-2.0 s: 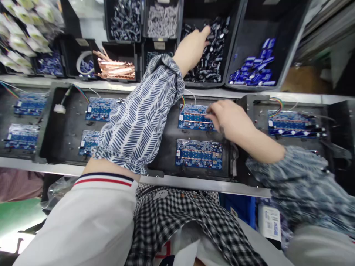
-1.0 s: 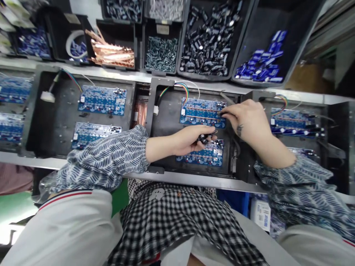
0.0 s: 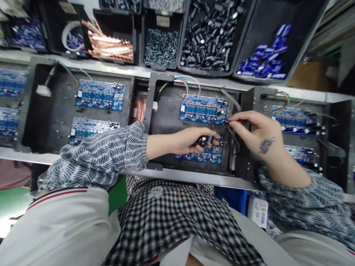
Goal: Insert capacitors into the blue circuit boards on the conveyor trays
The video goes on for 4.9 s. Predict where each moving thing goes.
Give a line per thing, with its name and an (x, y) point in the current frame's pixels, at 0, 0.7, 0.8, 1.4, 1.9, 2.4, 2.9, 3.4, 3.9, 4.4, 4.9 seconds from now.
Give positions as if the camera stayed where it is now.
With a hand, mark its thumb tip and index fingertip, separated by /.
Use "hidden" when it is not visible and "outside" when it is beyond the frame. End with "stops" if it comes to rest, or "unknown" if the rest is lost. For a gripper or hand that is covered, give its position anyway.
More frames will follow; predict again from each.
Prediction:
handful of black capacitors: (204, 140) (204, 140) (205, 140) (203, 141) (203, 140) (201, 144) (200, 173) (199, 171) (202, 178) (203, 178) (204, 185)
left hand: (216, 134)/(219, 139) (216, 134)/(215, 139) (214, 133)/(214, 137) (209, 135)/(218, 141) (215, 129)/(214, 139) (207, 141)/(215, 142) (205, 158)/(206, 165) (207, 157)/(207, 162) (210, 166)/(214, 174) (215, 164)/(211, 176) (215, 172)/(214, 181)
right hand: (227, 124)/(223, 125) (222, 121)/(220, 122) (220, 122)/(219, 122) (228, 117)/(226, 115) (226, 117)/(223, 116) (229, 125)/(229, 122) (227, 121)/(228, 120) (214, 150)/(214, 138) (220, 153)/(215, 151) (218, 159)/(209, 157) (219, 172)/(217, 168)

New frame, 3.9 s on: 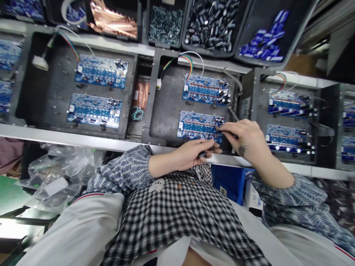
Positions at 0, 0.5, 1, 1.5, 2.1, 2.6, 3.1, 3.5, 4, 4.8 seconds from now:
handful of black capacitors: (205, 153) (207, 152) (207, 160) (206, 161) (210, 160) (215, 117) (224, 122) hidden hidden hidden
left hand: (213, 142)/(217, 147) (218, 137)/(215, 149) (218, 147)/(217, 155) (212, 157)/(223, 157) (221, 167)/(222, 146) (223, 105)/(230, 109) (242, 101)/(230, 116) (244, 67)/(235, 71) (276, 54)/(267, 54) outside/(284, 21)
right hand: (222, 131)/(216, 131) (220, 137)/(211, 137) (222, 147)/(220, 144) (220, 141)/(218, 140) (218, 166)/(211, 162) (226, 135)/(222, 132) (227, 137)/(226, 129) (254, 132)/(256, 130) (237, 143)/(234, 142) (232, 142)/(229, 139)

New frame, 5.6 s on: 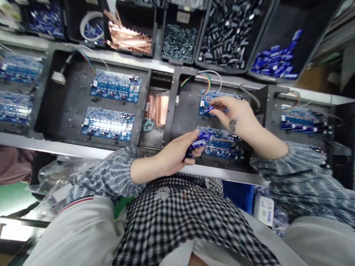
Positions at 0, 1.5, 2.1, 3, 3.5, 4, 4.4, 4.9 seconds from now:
handful of blue capacitors: (198, 143) (213, 151) (215, 148) (216, 170) (211, 173) (209, 172) (207, 177) (197, 181)
left hand: (207, 128)/(197, 140) (219, 136)/(225, 142) (220, 135)/(223, 139) (229, 160)/(226, 164) (223, 176)/(219, 179) (218, 175)/(211, 174) (215, 183)/(210, 182) (205, 175)/(212, 176)
right hand: (209, 111)/(207, 106) (217, 112)/(211, 111) (228, 123)/(222, 121) (225, 162)/(218, 156) (223, 155)/(219, 151) (221, 155)/(218, 153) (213, 178)/(206, 164) (212, 151)/(208, 147)

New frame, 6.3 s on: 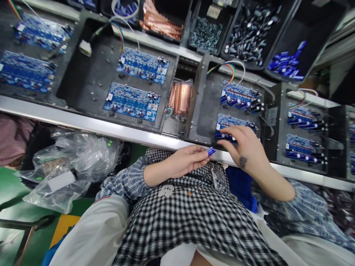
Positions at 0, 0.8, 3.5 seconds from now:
black tray with two blue circuit boards: (233, 109) (233, 109) outside
handful of blue capacitors: (211, 151) (150, 73) hidden
left hand: (212, 153)/(207, 153) (160, 134)/(165, 131) (300, 100)/(268, 108)
right hand: (216, 141)/(216, 136) (143, 72)/(148, 70) (344, 172)/outside

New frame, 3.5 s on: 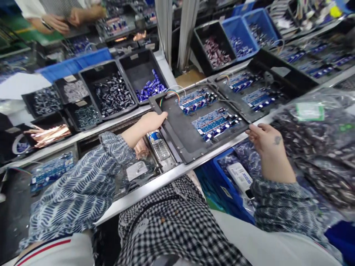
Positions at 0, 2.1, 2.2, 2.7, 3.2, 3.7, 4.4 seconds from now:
black tray with two blue circuit boards: (201, 118) (158, 113) stops
small grey components: hidden hidden hidden (84, 92) (89, 96) (124, 139) (126, 139)
left hand: (166, 113)/(162, 126) (85, 96)/(86, 96) (89, 96)/(87, 95) (91, 94)/(88, 94) (89, 98)/(87, 98) (126, 137)/(125, 138) (127, 137)/(127, 137)
right hand: (244, 125)/(258, 124) (154, 169)/(160, 173) (156, 165)/(163, 170) (154, 164)/(162, 167) (126, 135)/(127, 134) (127, 138)/(119, 140) (142, 121)/(144, 123)

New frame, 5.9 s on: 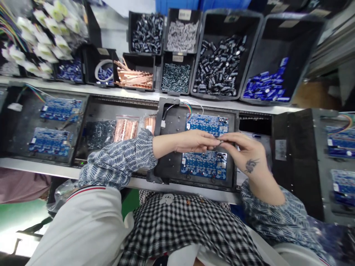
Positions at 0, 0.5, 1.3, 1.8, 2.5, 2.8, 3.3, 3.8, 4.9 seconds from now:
small grey components: (218, 140) (240, 150) (225, 159) hidden hidden hidden hidden hidden hidden
small dark green capacitor: hidden hidden hidden (225, 142) (227, 121) (226, 121) hidden hidden hidden
small dark green capacitor: hidden hidden hidden hidden hidden (178, 67) (217, 122) (216, 144) (224, 156)
right hand: (220, 142)/(217, 141) (240, 151)/(239, 152) (227, 160)/(227, 162) (228, 155)/(231, 144) (230, 122)/(227, 122) (230, 123)/(226, 122) (228, 127)/(227, 115) (222, 147)/(217, 147) (230, 160)/(225, 158)

